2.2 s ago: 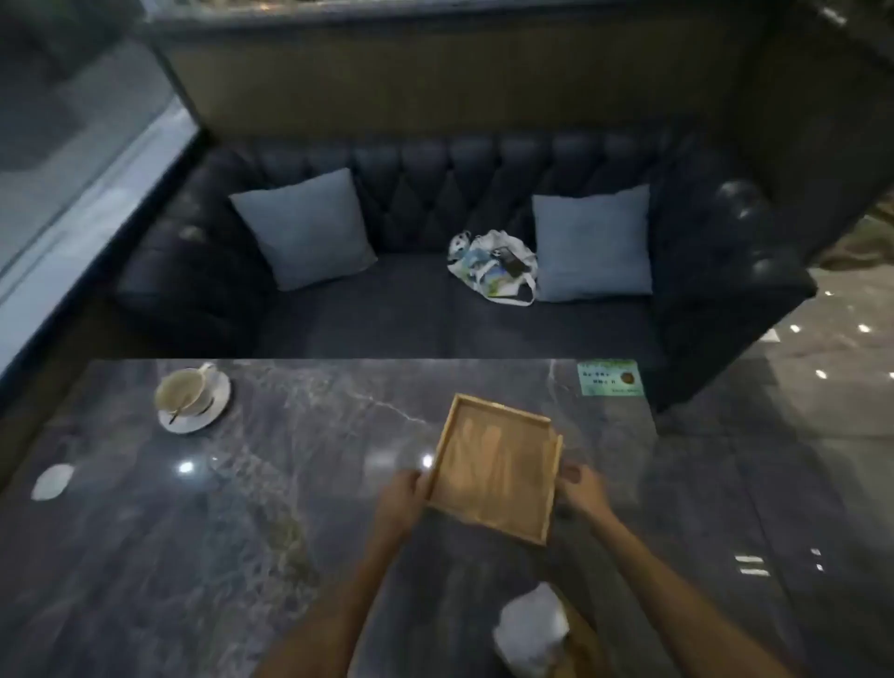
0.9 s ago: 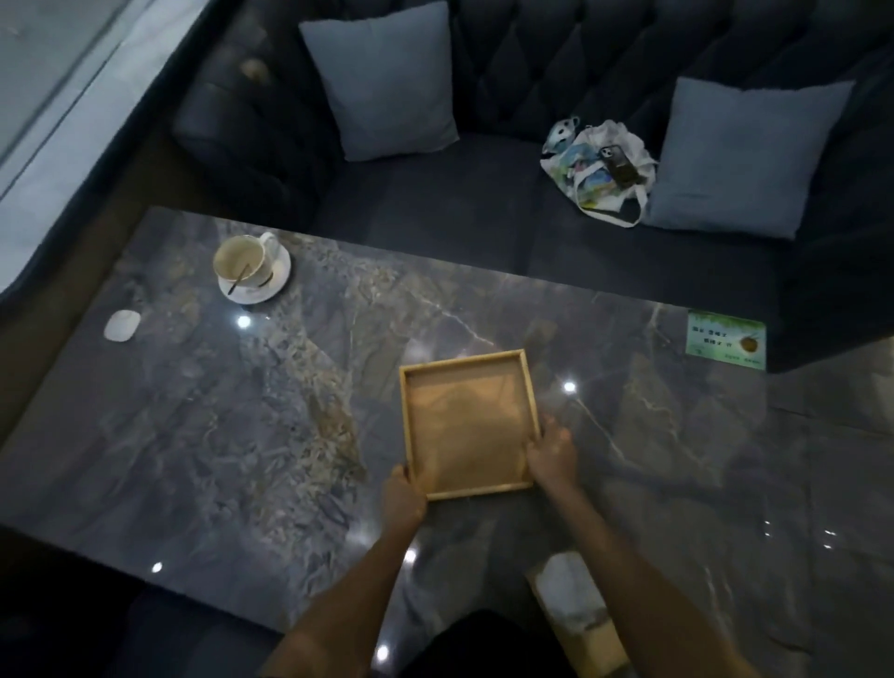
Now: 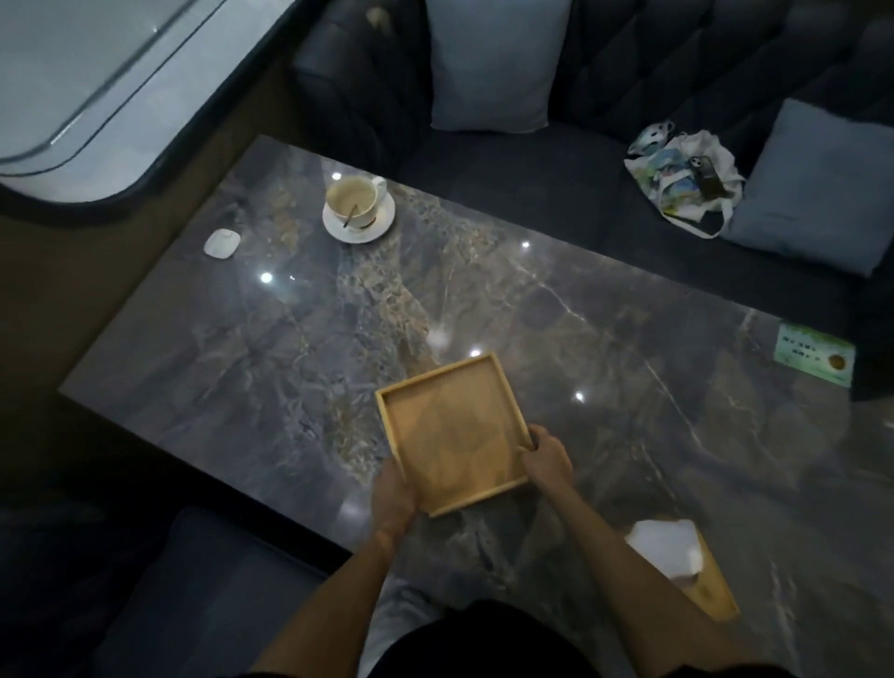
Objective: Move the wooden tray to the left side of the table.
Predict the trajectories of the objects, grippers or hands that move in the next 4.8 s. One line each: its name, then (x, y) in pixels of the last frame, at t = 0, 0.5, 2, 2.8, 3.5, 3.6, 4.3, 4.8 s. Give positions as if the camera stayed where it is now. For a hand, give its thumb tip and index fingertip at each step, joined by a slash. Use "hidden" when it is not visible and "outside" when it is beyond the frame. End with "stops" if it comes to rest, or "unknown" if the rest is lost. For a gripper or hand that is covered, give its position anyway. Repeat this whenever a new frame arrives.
square wooden tray: (455, 433) (371, 427) (204, 364) (180, 311) (176, 308) (175, 308) (169, 306) (149, 292)
left hand: (412, 471)/(408, 476) (329, 475)/(301, 473) (129, 396)/(130, 398) (118, 327)/(131, 335) (101, 323)/(116, 329) (101, 326)/(114, 330) (94, 330)/(107, 319) (166, 321)/(187, 308)
right hand: (515, 452)/(524, 436) (370, 494)/(392, 472) (208, 380)/(262, 357) (178, 327)/(232, 308) (212, 292)/(218, 285) (211, 290)/(216, 283) (206, 289)/(210, 295) (226, 328)/(257, 322)

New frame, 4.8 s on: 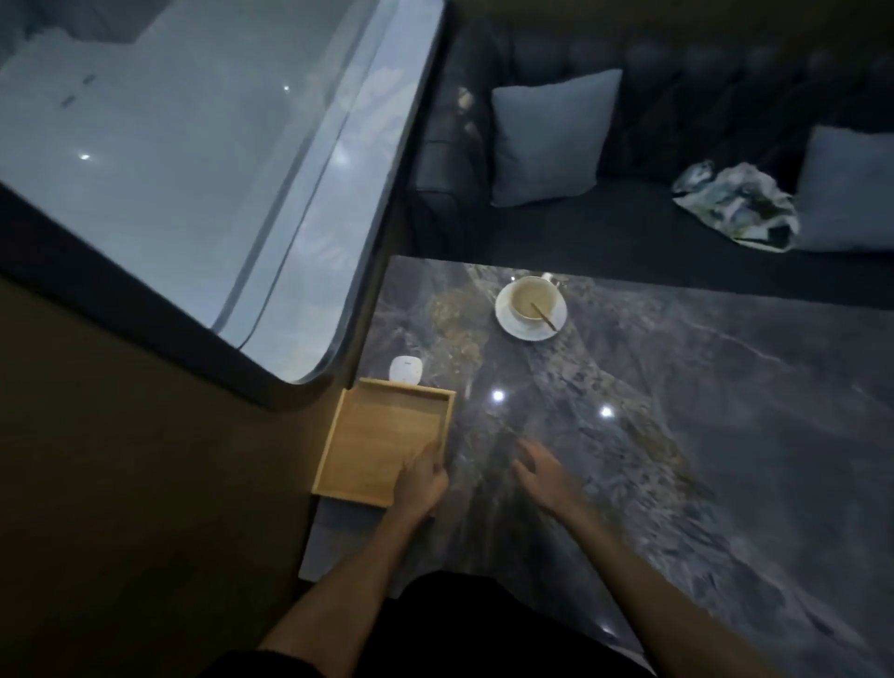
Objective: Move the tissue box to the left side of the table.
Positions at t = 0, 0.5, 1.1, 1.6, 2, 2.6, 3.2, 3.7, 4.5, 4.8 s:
wooden tissue box: hidden outside outside outside outside outside outside outside (741, 610) (675, 585)
left hand: (440, 472)/(439, 451) (676, 481)/(664, 463) outside outside outside outside outside outside/(857, 566) (755, 625)/(710, 609) (686, 597)/(636, 583)
right hand: (509, 463)/(516, 447) (792, 503)/(780, 487) outside outside outside outside outside outside (811, 624)/(787, 597) (740, 600)/(715, 571)

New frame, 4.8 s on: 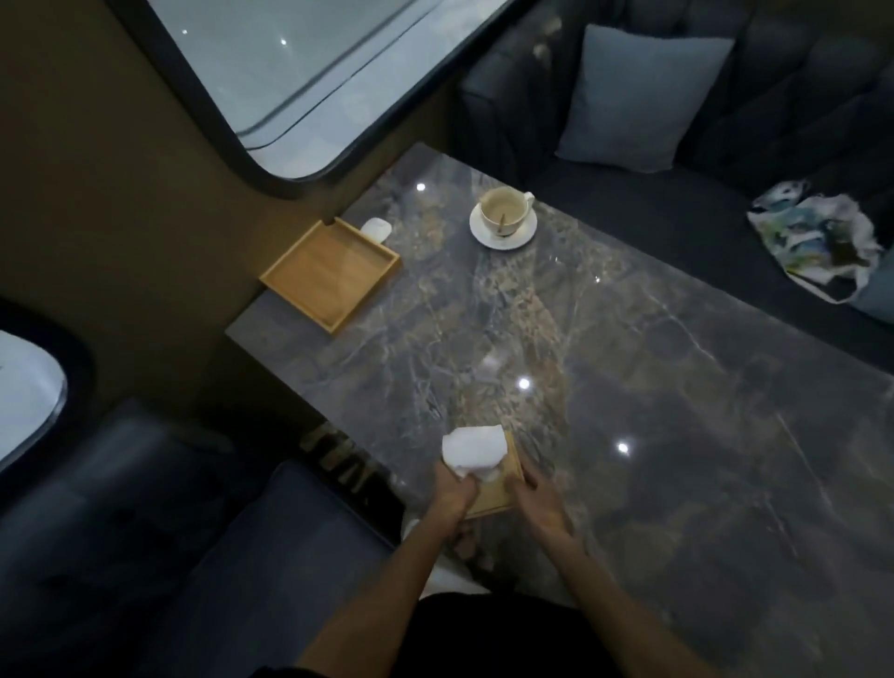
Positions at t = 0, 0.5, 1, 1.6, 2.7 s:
wooden tissue box: (482, 468) (328, 391) (258, 347) (250, 317) (253, 310)
left hand: (476, 468)/(453, 452) (317, 392)/(298, 395) (250, 341)/(240, 354) (251, 328)/(233, 326) (246, 322)/(225, 317)
right hand: (505, 475)/(508, 457) (338, 381)/(347, 379) (284, 335)/(288, 344) (270, 312)/(273, 317) (334, 295)/(336, 305)

